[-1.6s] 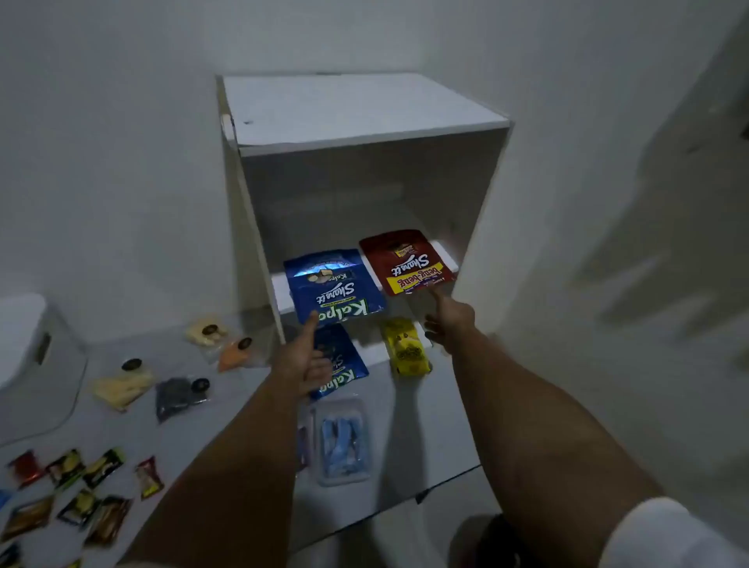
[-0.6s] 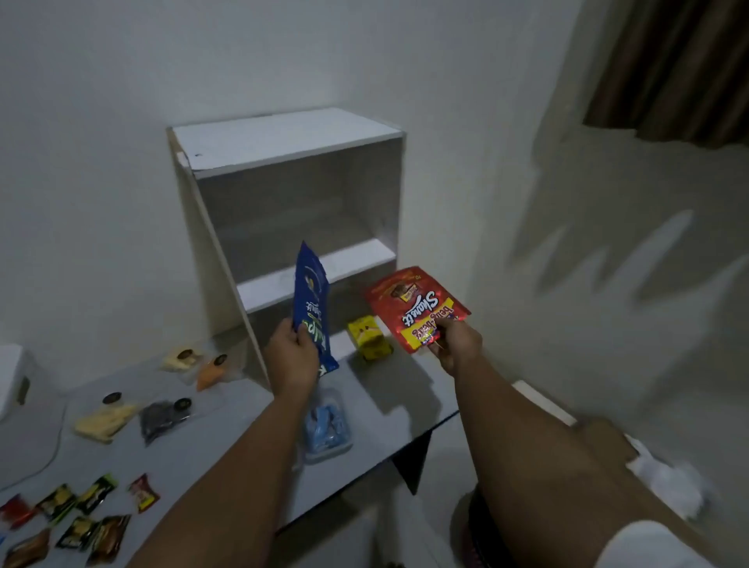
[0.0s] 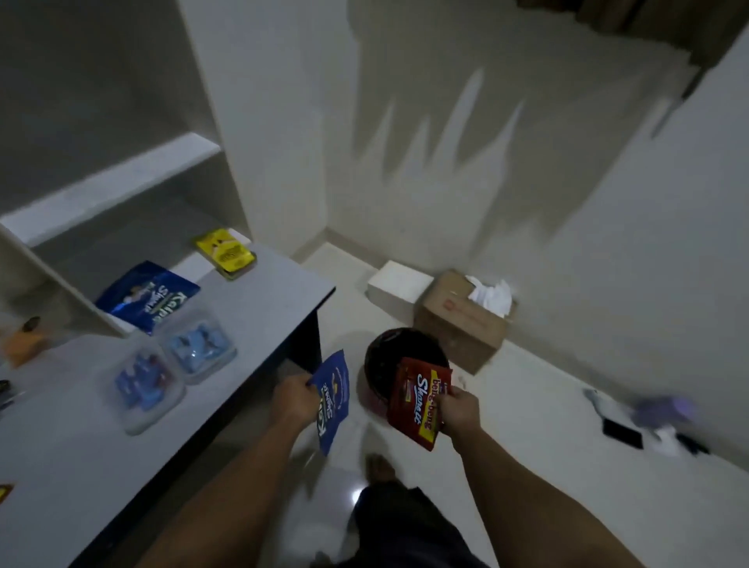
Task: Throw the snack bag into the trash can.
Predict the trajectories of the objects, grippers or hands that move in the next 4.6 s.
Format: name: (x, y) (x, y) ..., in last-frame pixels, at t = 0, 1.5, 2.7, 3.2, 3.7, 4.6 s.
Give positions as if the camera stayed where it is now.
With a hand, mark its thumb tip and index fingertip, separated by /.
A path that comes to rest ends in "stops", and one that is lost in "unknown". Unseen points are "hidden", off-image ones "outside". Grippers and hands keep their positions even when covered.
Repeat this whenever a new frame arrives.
red snack bag: (418, 402) (398, 390) (398, 390) (398, 390) (398, 390) hidden
blue Kalpa snack bag: (149, 296) (149, 296) (154, 286) (168, 258) (337, 273) (423, 333)
yellow snack bag: (226, 252) (226, 252) (225, 254) (249, 248) (405, 288) (434, 343)
left hand: (316, 392)/(316, 398) (322, 301)/(322, 312) (157, 300)/(129, 318) (153, 265)/(152, 278) (327, 274)/(325, 272) (422, 329)/(407, 325)
right hand: (439, 404)/(429, 396) (379, 300)/(375, 302) (223, 269)/(246, 260) (255, 248)/(266, 254) (414, 293)/(415, 295) (444, 341)/(450, 340)

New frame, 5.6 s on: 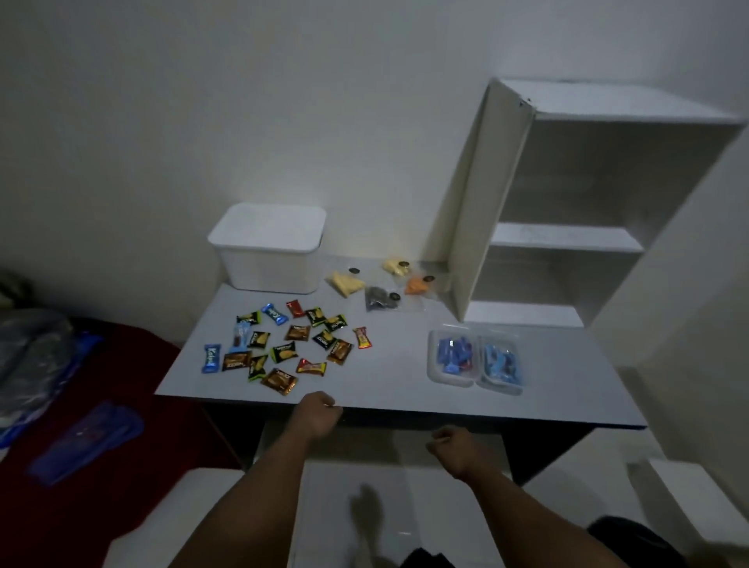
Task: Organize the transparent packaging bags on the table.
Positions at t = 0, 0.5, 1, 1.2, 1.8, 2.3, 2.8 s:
clear pouch of yellow snack sticks: (348, 280) (348, 280) (351, 278) (352, 284) (348, 287) (350, 256) (344, 296)
left hand: (340, 411)/(333, 408) (335, 333)/(330, 329) (346, 274)/(336, 268) (347, 275)/(337, 272) (342, 279)/(331, 278) (330, 226)/(333, 248) (333, 273)/(327, 286)
right hand: (428, 451)/(432, 446) (397, 344)/(395, 346) (375, 260)/(380, 259) (369, 263)/(375, 265) (374, 264)/(376, 271) (346, 229)/(343, 240) (346, 274)/(359, 269)

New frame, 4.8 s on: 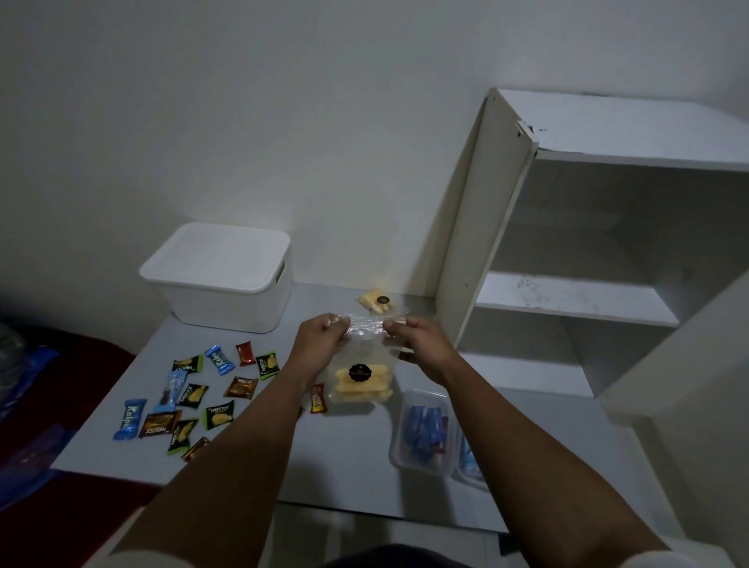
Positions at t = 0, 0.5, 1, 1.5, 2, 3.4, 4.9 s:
clear pouch of yellow snack sticks: (363, 364) (344, 368) (301, 356) (249, 352) (228, 357) (232, 351) (246, 386)
left hand: (346, 320)/(350, 331) (340, 325)/(342, 333) (287, 315)/(292, 320) (249, 305)/(257, 315) (242, 313)/(245, 322) (233, 302)/(246, 314) (264, 347)/(264, 350)
right hand: (385, 326)/(383, 328) (369, 321)/(363, 324) (334, 315)/(330, 327) (272, 314)/(274, 323) (253, 322)/(256, 326) (255, 318)/(258, 321) (272, 353)/(274, 355)

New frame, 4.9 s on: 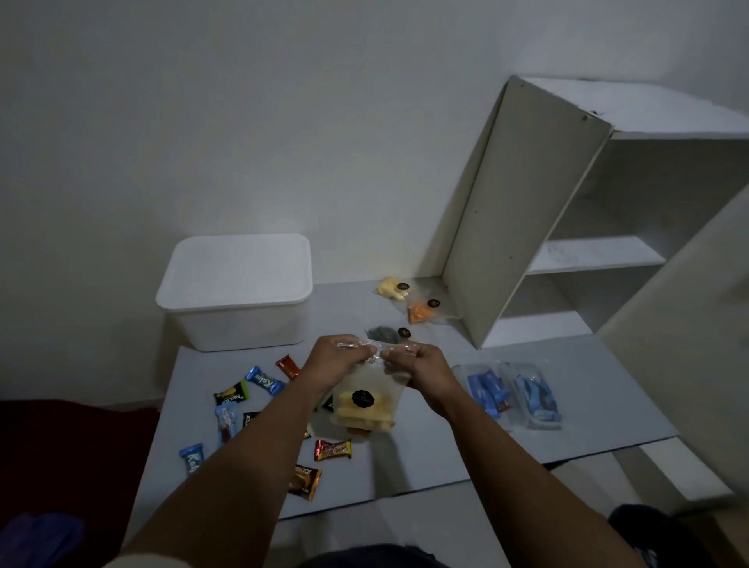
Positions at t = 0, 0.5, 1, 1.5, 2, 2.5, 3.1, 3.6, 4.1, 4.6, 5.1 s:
clear pouch of yellow snack sticks: (366, 392) (413, 389) (436, 377) (442, 334) (452, 351) (446, 363) (443, 342) (454, 331) (459, 339) (456, 341) (440, 335)
left hand: (373, 350)/(370, 354) (412, 345)/(417, 358) (423, 331)/(435, 345) (430, 296)/(434, 319) (445, 309)/(454, 323) (440, 326)/(452, 335) (444, 304)/(441, 321) (451, 305)/(457, 318) (451, 305)/(457, 319) (458, 304)/(459, 319) (420, 311)/(405, 285)
right hand: (385, 354)/(383, 356) (433, 360)/(431, 363) (450, 346)/(455, 355) (444, 312)/(444, 318) (457, 318)/(455, 321) (453, 319)/(454, 329) (450, 316)/(446, 314) (455, 301)/(455, 305) (457, 303)/(461, 310) (462, 299)/(461, 303) (456, 302)/(454, 305)

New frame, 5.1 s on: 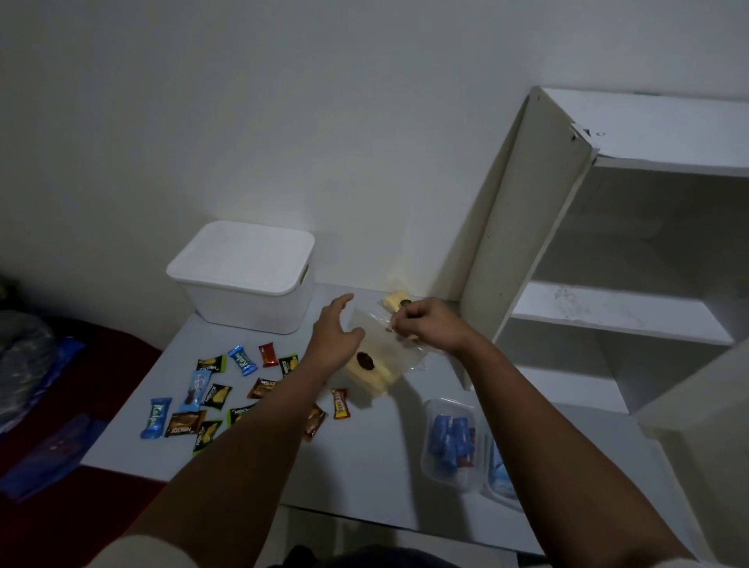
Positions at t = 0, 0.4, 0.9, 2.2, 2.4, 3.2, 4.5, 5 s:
clear pouch of yellow snack sticks: (374, 358) (360, 328) (349, 282) (335, 276) stops
clear pouch of dark snacks: hidden hidden (367, 330) (373, 331) (375, 330) (382, 332) (337, 394) (209, 455)
left hand: (359, 327)/(355, 298) (336, 312)/(343, 314) (338, 288)/(330, 281) (359, 346)/(361, 341) (362, 351)/(363, 349) (373, 346)/(368, 359) (325, 383)/(316, 394) (239, 390)/(249, 408)
right hand: (396, 326)/(390, 330) (373, 307)/(372, 302) (362, 276)/(358, 277) (413, 353)/(411, 357) (409, 360)/(421, 357) (401, 346)/(401, 357) (360, 371)/(359, 381) (265, 398)/(274, 408)

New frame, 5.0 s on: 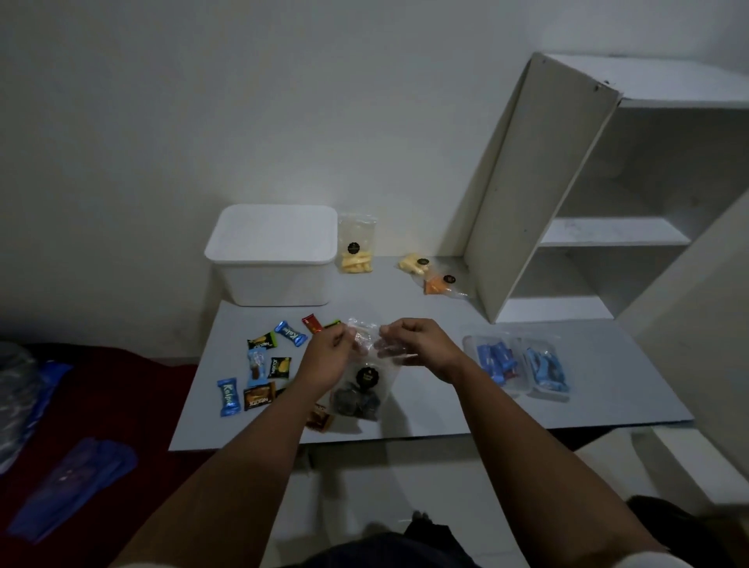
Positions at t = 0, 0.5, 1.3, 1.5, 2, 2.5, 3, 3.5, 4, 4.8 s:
clear pouch of dark snacks: (362, 377) (333, 375) (343, 366) (341, 372) (340, 367) (333, 379) (327, 374) (341, 361) (325, 362) (339, 361)
left hand: (350, 331)/(362, 345) (324, 325)/(331, 338) (324, 318)/(338, 334) (330, 322)/(340, 334) (311, 319)/(327, 333) (328, 329)/(333, 341) (305, 317)/(320, 338) (312, 313)/(318, 345) (320, 322)/(325, 346) (342, 334)/(337, 349)
right hand: (383, 330)/(384, 341) (365, 335)/(363, 339) (365, 324)/(363, 329) (355, 329)/(359, 334) (362, 327)/(356, 329) (341, 334)/(341, 342) (351, 330)/(346, 335) (342, 327)/(337, 327) (333, 330)/(331, 335) (353, 311)/(350, 321)

